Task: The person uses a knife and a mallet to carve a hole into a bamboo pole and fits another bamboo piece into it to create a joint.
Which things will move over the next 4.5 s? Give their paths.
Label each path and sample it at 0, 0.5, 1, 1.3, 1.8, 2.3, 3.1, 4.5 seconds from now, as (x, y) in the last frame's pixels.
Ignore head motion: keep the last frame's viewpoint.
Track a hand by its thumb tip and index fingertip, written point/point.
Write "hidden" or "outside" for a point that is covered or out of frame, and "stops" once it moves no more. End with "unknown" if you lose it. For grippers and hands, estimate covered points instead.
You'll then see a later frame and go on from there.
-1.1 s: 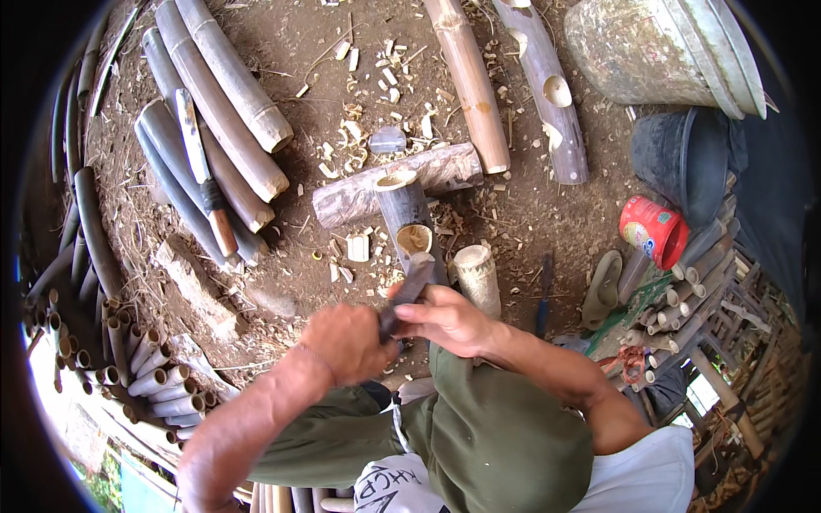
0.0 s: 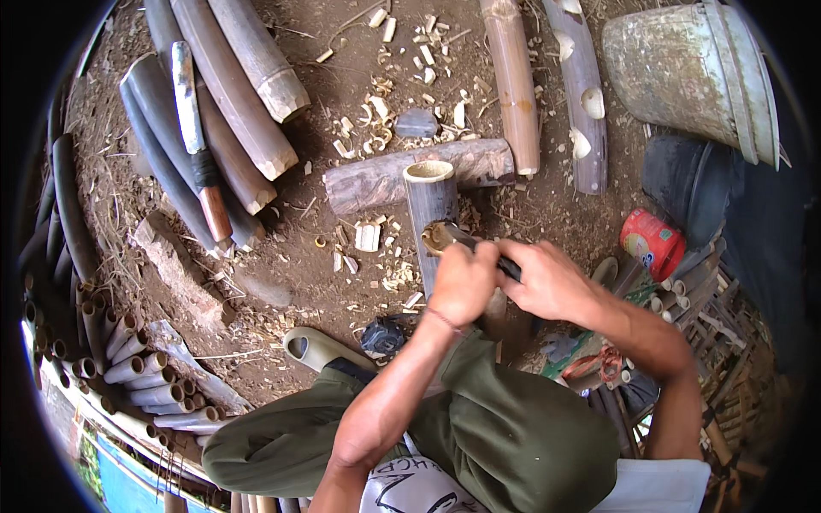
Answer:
carving knife with dark handle: (480, 249) (501, 232) (437, 285) (468, 279) (444, 302) (451, 287) (506, 181) (403, 275)
left hand: (489, 245)/(495, 265) (459, 233)/(491, 221) (434, 267)/(428, 291) (470, 260)/(488, 263) (445, 286)/(455, 285) (449, 267)/(455, 303) (419, 224)/(452, 219) (357, 273)/(360, 261)
right hand: (502, 278)/(500, 261) (501, 253)/(505, 242) (430, 304)/(438, 284) (503, 304)/(492, 277) (455, 330)/(450, 293) (456, 313)/(453, 293) (463, 238)/(469, 233) (436, 264)/(407, 261)

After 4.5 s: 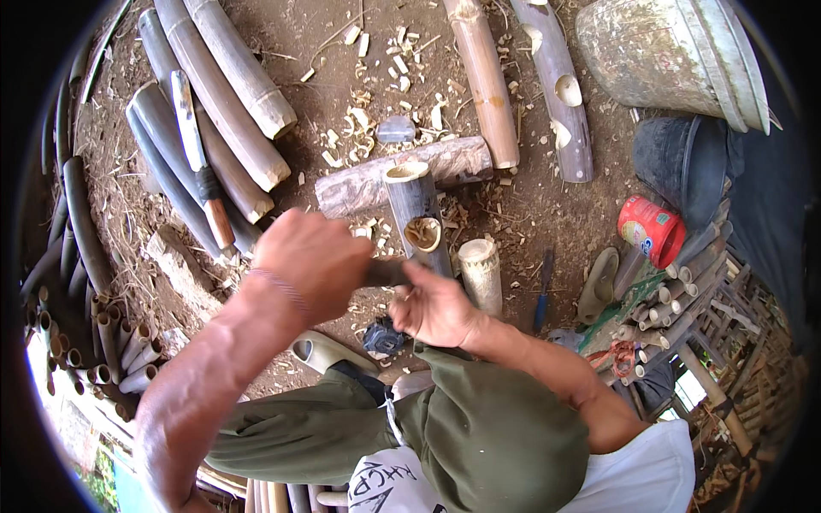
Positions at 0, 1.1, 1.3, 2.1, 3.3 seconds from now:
carving knife with dark handle: (382, 273) (378, 263) (391, 218) (437, 285) (392, 260)
left hand: (337, 274)/(341, 263) (332, 268)/(333, 263) (388, 220)/(376, 227) (444, 329)/(421, 296) (369, 269)/(359, 273)
right hand: (414, 261)/(386, 260) (403, 240)/(382, 242) (432, 226)/(413, 219) (428, 273)/(424, 278) (422, 247)/(398, 249)

